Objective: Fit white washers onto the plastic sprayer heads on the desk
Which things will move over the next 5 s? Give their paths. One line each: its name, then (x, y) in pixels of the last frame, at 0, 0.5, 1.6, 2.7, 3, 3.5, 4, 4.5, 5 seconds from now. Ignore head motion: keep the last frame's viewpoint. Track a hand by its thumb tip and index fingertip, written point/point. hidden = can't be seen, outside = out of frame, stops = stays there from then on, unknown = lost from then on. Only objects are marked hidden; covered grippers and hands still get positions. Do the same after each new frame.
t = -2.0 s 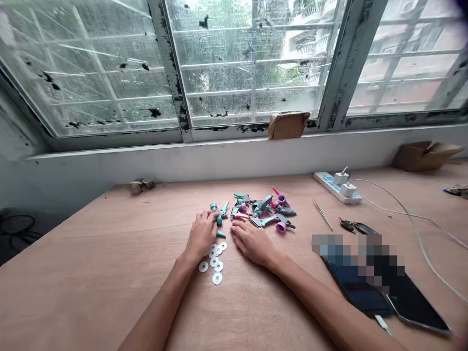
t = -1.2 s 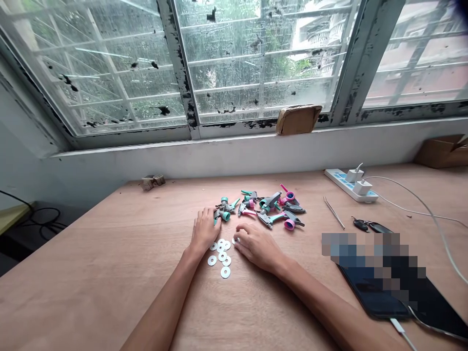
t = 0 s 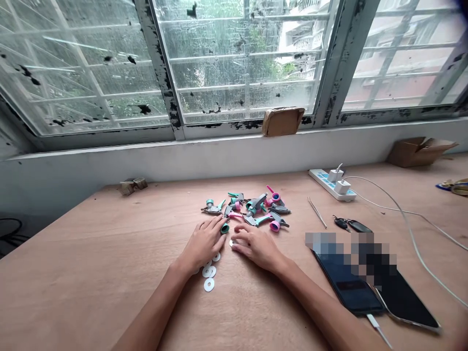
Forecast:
teal and grey sprayer head: (224, 228) (218, 216) (232, 231) stops
white washer: (232, 243) (238, 237) (236, 229) (235, 231) (235, 231) (236, 230) hidden hidden hidden
left hand: (223, 235)/(229, 220) (219, 223)/(221, 210) (236, 236)/(241, 221) stops
right hand: (233, 246)/(230, 241) (238, 238)/(237, 239) (237, 226)/(238, 227) (242, 232)/(236, 233) stops

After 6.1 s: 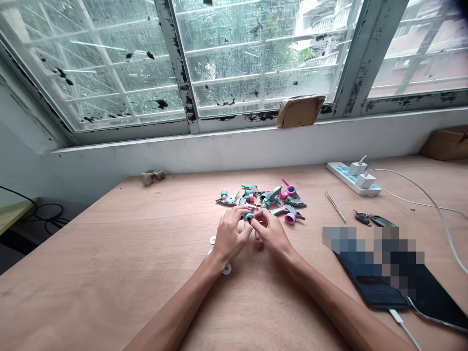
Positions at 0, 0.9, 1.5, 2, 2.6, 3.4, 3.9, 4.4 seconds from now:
teal and grey sprayer head: (248, 217) (243, 218) (216, 210) (216, 209) (208, 213) stops
pink and grey sprayer head: (292, 215) (292, 215) (289, 210) (291, 209) (254, 218) (231, 209) (233, 210) (238, 214)
white washer: hidden hidden (232, 243) (232, 243) (233, 242) (234, 242) (239, 231) (251, 218)
left hand: (247, 223)/(252, 215) (243, 222)/(247, 216) (218, 213)/(220, 204) (220, 210)/(217, 202) (256, 234)/(258, 212) (235, 215)/(240, 205) (236, 217)/(241, 208) (241, 221)/(245, 213)
right hand: (249, 219)/(251, 220) (247, 221)/(244, 222) (284, 208)/(292, 205) (283, 212)/(292, 210) (254, 213)/(253, 215) (234, 245)/(230, 240) (240, 230)/(241, 233) (253, 216)/(251, 217)

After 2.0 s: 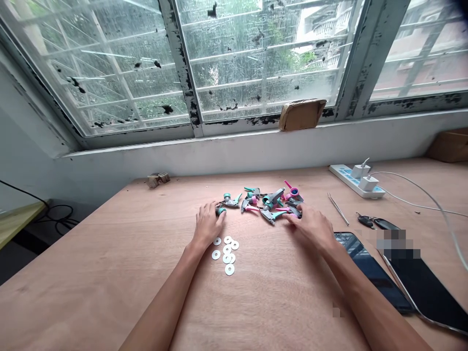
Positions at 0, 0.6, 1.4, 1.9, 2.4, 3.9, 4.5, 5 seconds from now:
pink and grey sprayer head: (294, 212) (257, 220) (234, 211) (237, 212) (242, 216) (244, 219) stops
white washer: (235, 245) (236, 244) (237, 243) (242, 233) (254, 220) (249, 224) stops
left hand: (224, 212)/(221, 204) (259, 236)/(261, 214) (238, 217)/(243, 207) (239, 219)/(244, 210) (244, 223)/(248, 215) (248, 227)/(252, 219) stops
right hand: (286, 214)/(296, 213) (257, 215)/(256, 216) (238, 246)/(234, 242) (244, 231)/(244, 235) (256, 218)/(254, 219) (253, 226)/(248, 224) stops

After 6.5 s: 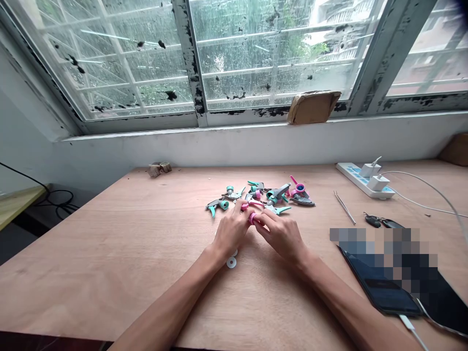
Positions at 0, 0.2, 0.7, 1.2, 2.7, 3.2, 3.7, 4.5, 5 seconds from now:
pink and grey sprayer head: (249, 214) (250, 213) (251, 211) (252, 211) (229, 207) stops
teal and grey sprayer head: (276, 210) (276, 210) (276, 210) (276, 210) (263, 209) (253, 206) (224, 192) (236, 198) (245, 202)
white washer: hidden hidden hidden hidden hidden hidden (230, 233) (244, 227) (256, 211)
left hand: (252, 217)/(254, 212) (251, 215)/(252, 211) (251, 214)/(253, 209) (254, 214)/(255, 208) (250, 218)/(256, 202) (247, 216)/(256, 204) (227, 194)/(227, 205) (244, 201)/(238, 215) (254, 206)/(250, 223)
right hand: (256, 219)/(254, 221) (257, 218)/(255, 219) (258, 217)/(253, 214) (260, 217)/(256, 215) (262, 215)/(265, 209) (253, 224)/(253, 204) (240, 243)/(234, 236) (245, 226)/(246, 229) (260, 210)/(259, 210)

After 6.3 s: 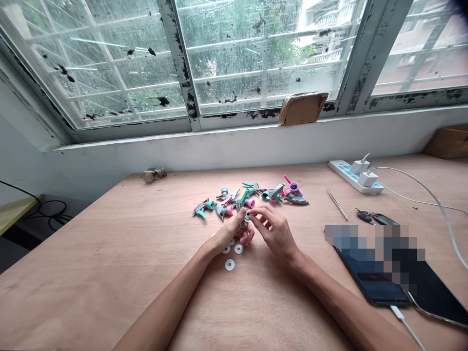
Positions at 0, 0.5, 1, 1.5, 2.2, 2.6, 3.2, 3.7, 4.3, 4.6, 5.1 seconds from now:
teal and grey sprayer head: (242, 206) (243, 206) (244, 207) (244, 207) (244, 205) (243, 206) (243, 206) (242, 205) (221, 203) (213, 203) (209, 203)

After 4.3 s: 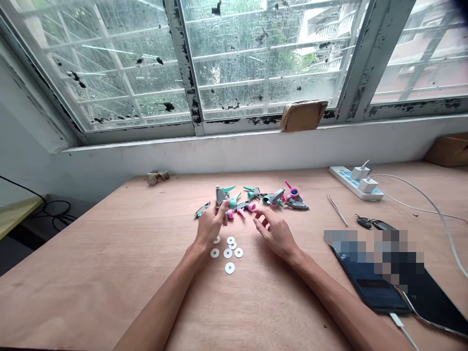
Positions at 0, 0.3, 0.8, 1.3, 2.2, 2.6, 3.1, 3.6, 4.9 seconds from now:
teal and grey sprayer head: (202, 210) (202, 210) (202, 210) (186, 216) stops
pink and grey sprayer head: (229, 214) (229, 214) (226, 217) (219, 217) (205, 217) stops
teal and grey sprayer head: (222, 206) (214, 206) (211, 206) (203, 206) stops
pink and grey sprayer head: (245, 208) (245, 208) (243, 208) (248, 212) (244, 226) (237, 219) (227, 218) (228, 217) (236, 227)
white washer: (238, 253) (238, 253) (238, 253) (238, 253) (238, 253) (238, 253) (238, 253) (239, 251) (248, 222)
right hand: (255, 220)/(251, 212) (249, 229)/(243, 214) (252, 223)/(246, 210) (258, 218)/(254, 215) (254, 214)/(252, 215) (252, 219)/(249, 210) (237, 260)/(236, 247) (239, 256)/(233, 252) (248, 222)/(247, 227)

